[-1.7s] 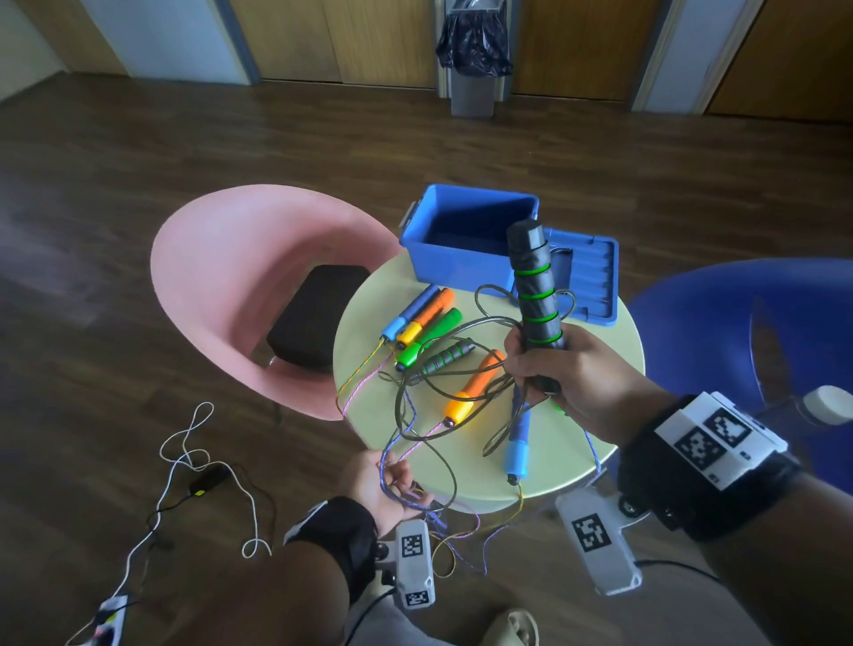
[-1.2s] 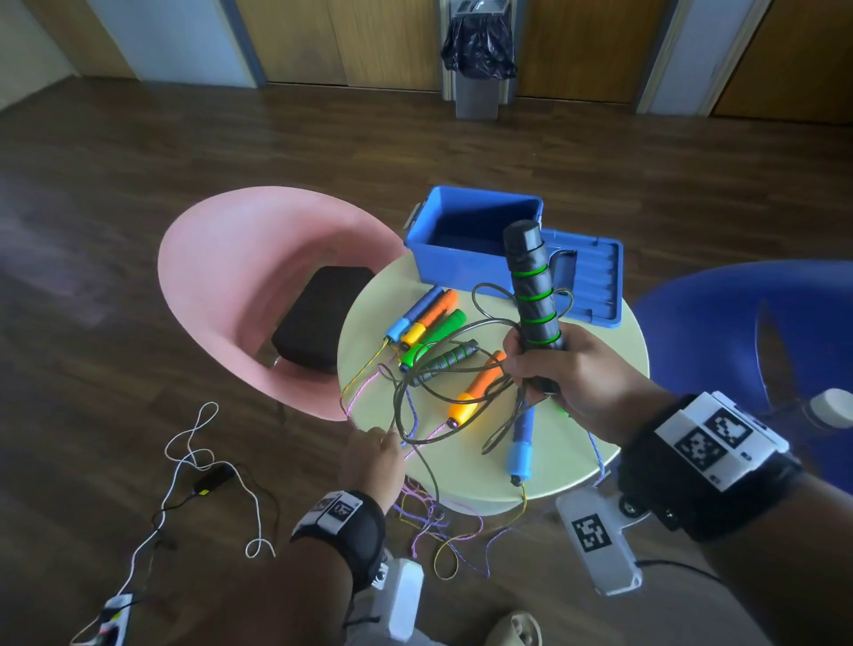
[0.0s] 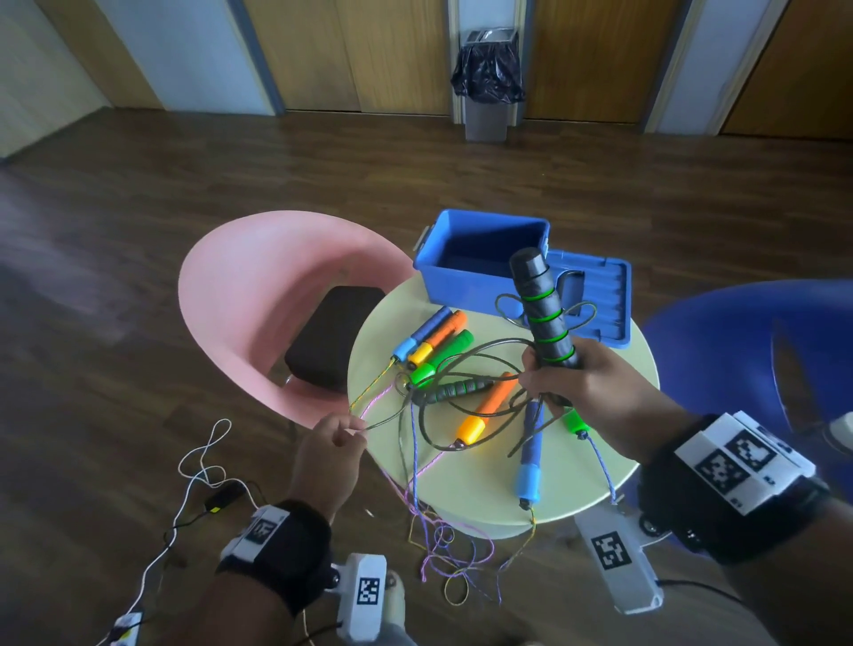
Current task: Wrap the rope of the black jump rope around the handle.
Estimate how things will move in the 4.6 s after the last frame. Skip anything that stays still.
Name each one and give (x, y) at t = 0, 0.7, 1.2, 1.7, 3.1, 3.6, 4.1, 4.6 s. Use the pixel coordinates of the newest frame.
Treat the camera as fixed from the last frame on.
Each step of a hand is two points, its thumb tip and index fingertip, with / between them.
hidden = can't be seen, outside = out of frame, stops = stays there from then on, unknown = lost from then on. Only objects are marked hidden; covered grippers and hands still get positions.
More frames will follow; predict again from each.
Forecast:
black jump rope with green-ringed handles: (548, 324) (483, 369) (471, 353) (467, 340) (676, 577) (675, 589) (587, 592) (623, 574)
blue jump rope handle with yellow cord: (530, 453) (530, 453) (530, 453) (530, 453) (547, 440) (565, 418) stops
left hand: (361, 435)/(363, 432) (403, 367)/(402, 357) (433, 506)/(438, 484) (374, 346)/(369, 363) (547, 521)/(533, 516) (587, 560)/(570, 576) (552, 567)/(568, 576) outside/(518, 544)
right hand: (521, 381)/(532, 381) (453, 389)/(460, 410) (440, 383)/(444, 388) (454, 396)/(461, 392) outside outside outside outside

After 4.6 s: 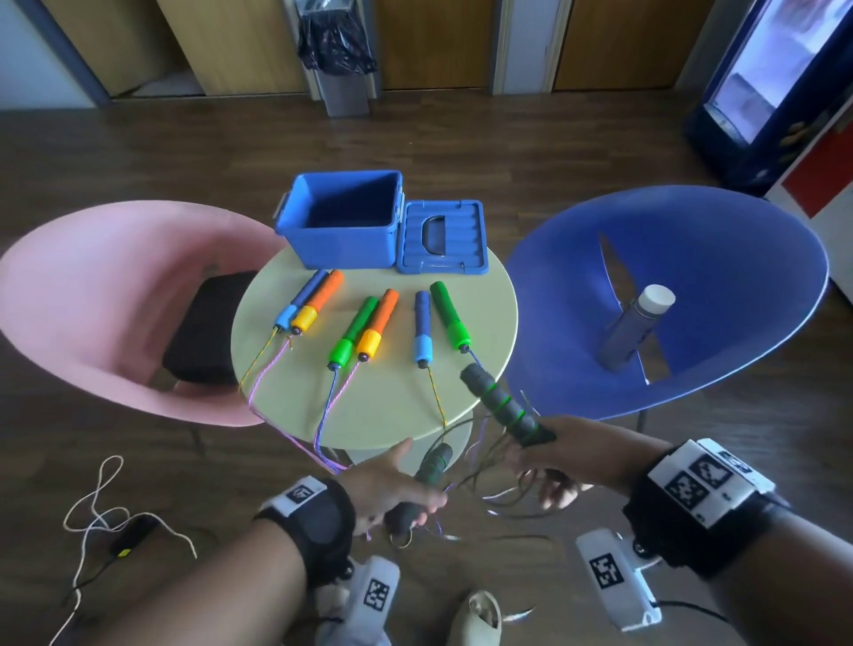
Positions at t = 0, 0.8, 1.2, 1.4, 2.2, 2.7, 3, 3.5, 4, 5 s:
black jump rope with green-ringed handles: (486, 433) (478, 381) (480, 355) (481, 370) (460, 424) (448, 391) (445, 384) (436, 380) (434, 383) (542, 318)
left hand: (438, 512)/(414, 448) (444, 396)/(453, 347) (494, 410)/(476, 328) (478, 435)/(469, 340) (442, 471)/(470, 368) (396, 372)/(418, 384) (382, 355)/(400, 371) (371, 344)/(375, 379) (406, 340)/(422, 364) (473, 329)/(458, 368)
right hand: (512, 476)/(515, 474) (495, 397)/(496, 428) (471, 369)/(456, 407) (469, 398)/(503, 446) (462, 344)/(474, 366) (483, 334)/(486, 355) (484, 342)/(477, 355) (488, 342)/(486, 364) (446, 399)/(446, 367) (519, 324)/(518, 309)

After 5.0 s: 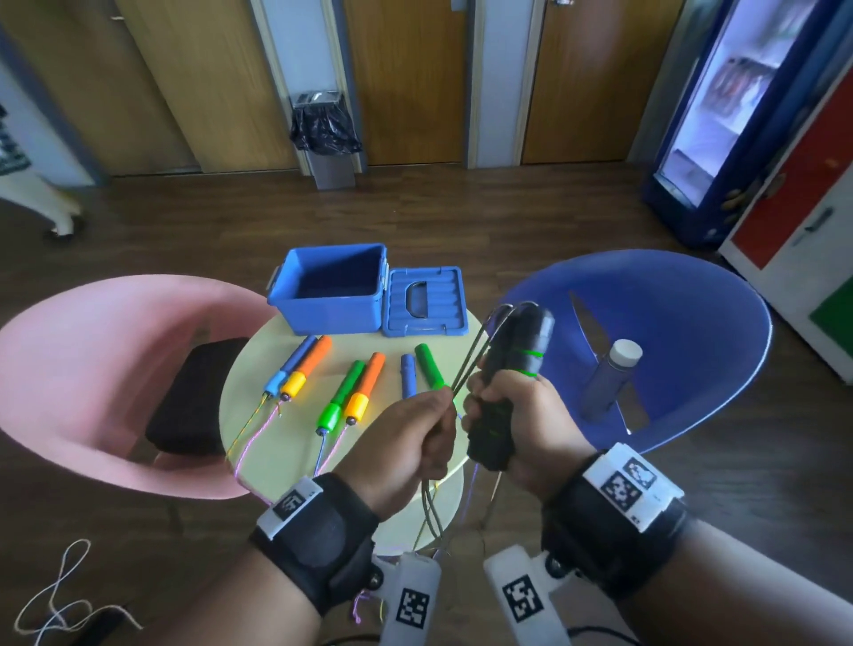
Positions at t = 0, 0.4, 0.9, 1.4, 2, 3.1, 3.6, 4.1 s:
black jump rope with green-ringed handles: (510, 384) (554, 356) (561, 341) (570, 337) (577, 331) (438, 455) (439, 414) (483, 440)
left hand: (451, 395)/(439, 432) (487, 410)/(478, 452) (494, 399)/(485, 439) (500, 398)/(507, 447) (500, 432)/(509, 416) (428, 479)/(418, 460) (398, 404)/(409, 449) (414, 394)/(400, 433)
right hand: (490, 390)/(489, 376) (534, 353)/(529, 329) (542, 344)/(534, 305) (554, 337)/(540, 296) (540, 341)/(543, 306) (454, 458)/(450, 438) (448, 440)/(444, 432) (469, 473)/(438, 442)

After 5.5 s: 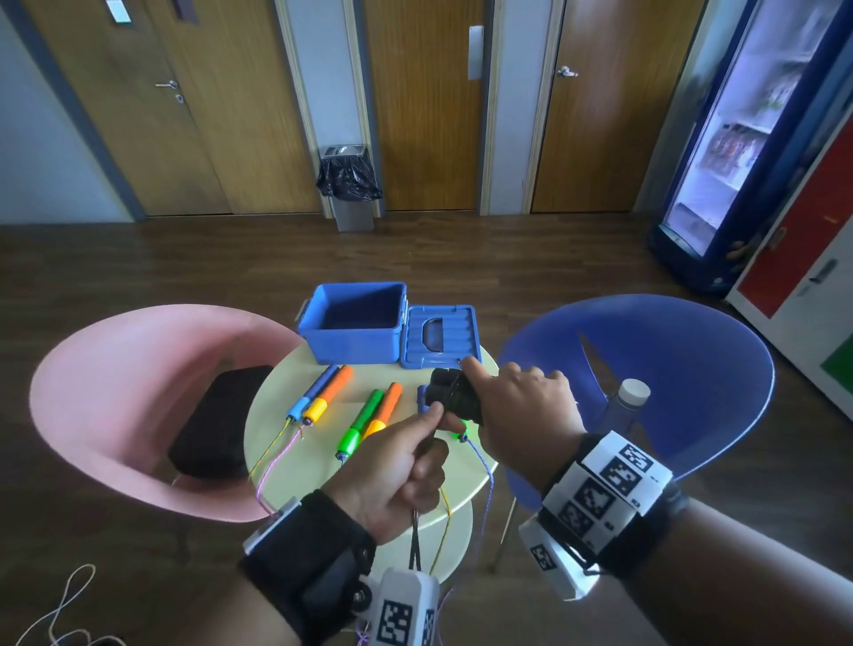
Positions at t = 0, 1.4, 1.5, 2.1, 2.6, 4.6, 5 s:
black jump rope with green-ringed handles: (464, 398) (457, 391) (458, 395) (494, 446) (524, 462) (430, 437) (461, 428)
left hand: (440, 405)/(466, 432) (445, 408)/(448, 436) (447, 414)/(434, 446) (465, 410)/(449, 444) (472, 418)/(445, 447) (430, 365)/(425, 334) (457, 380)/(430, 334)
right hand: (494, 422)/(478, 383) (477, 407)/(483, 387) (475, 414)/(480, 400) (476, 470)/(470, 455) (510, 477)/(479, 454) (425, 456)/(401, 449) (448, 472)/(437, 461)

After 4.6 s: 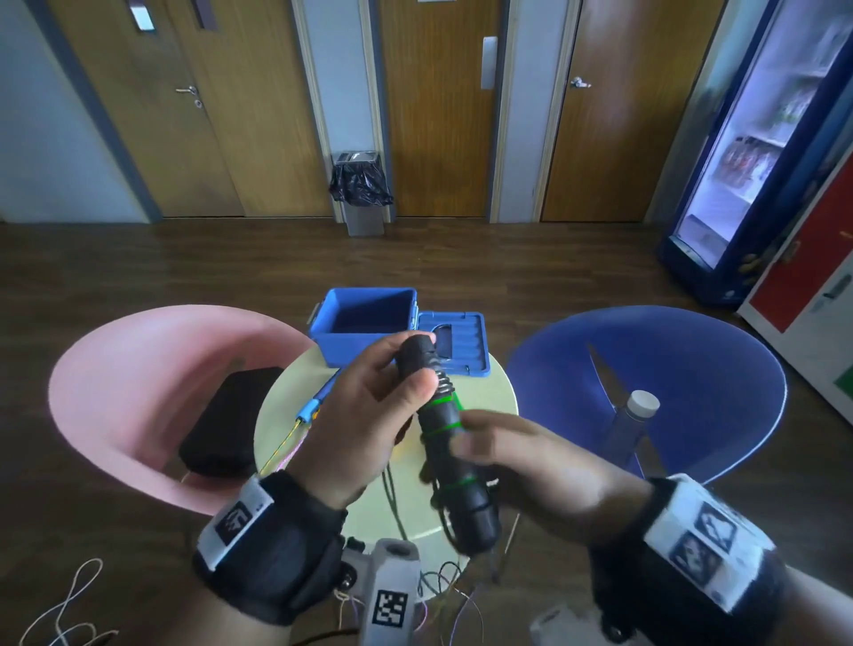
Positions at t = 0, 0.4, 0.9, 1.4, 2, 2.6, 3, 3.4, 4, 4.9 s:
black jump rope with green-ringed handles: (446, 442) (475, 434) (528, 434) (534, 436) (528, 439) (494, 475) (448, 417) (468, 444) (491, 436) (454, 412)
left hand: (448, 372)/(442, 342) (473, 387)/(446, 341) (447, 406)/(443, 418) (456, 414)/(438, 433) (450, 404)/(436, 422) (450, 413)/(491, 371) (432, 390)/(428, 365) (446, 414)/(440, 383) (449, 395)/(443, 411) (449, 382)/(424, 358)
right hand: (443, 460)/(417, 452) (462, 477)/(451, 466) (519, 469)/(479, 445) (524, 474)/(486, 449) (526, 478)/(485, 455) (480, 466)/(421, 472) (425, 474)/(432, 448) (457, 475)/(455, 482) (476, 433)/(436, 444) (442, 444)/(447, 442)

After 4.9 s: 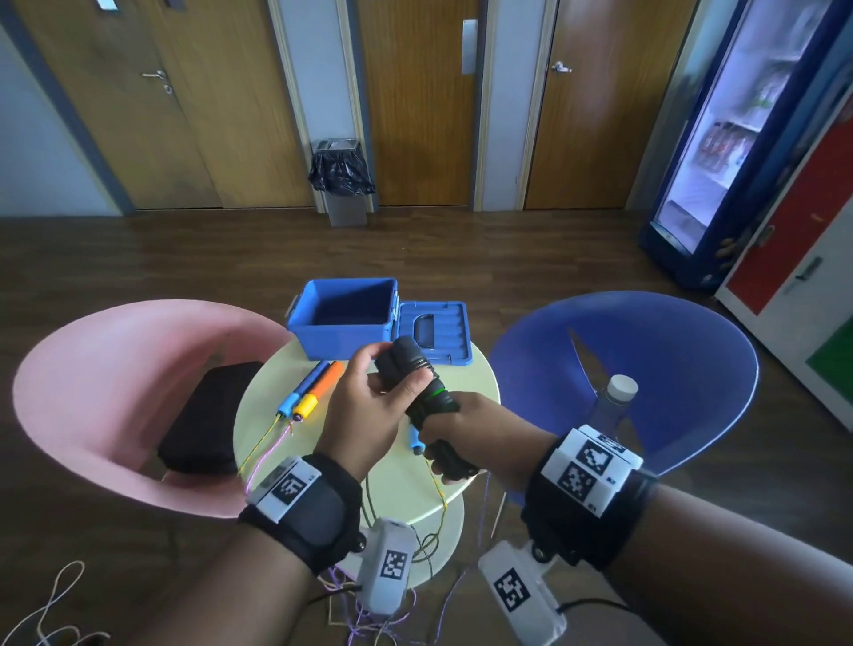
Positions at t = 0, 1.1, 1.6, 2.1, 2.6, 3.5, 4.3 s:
black jump rope with green-ringed handles: (428, 402) (458, 389) (452, 403) (458, 392) (463, 415) (449, 398) (455, 382)
left hand: (422, 372)/(398, 349) (435, 335)/(429, 314) (451, 372)/(426, 325) (431, 386)/(424, 323) (451, 388)/(447, 315) (432, 381)/(418, 328) (448, 347)/(431, 300)
right hand: (416, 434)/(422, 433) (452, 372)/(417, 428) (453, 433)/(433, 429) (459, 424)/(443, 412) (463, 421)/(414, 427) (446, 431)/(423, 431) (459, 391)/(411, 422)

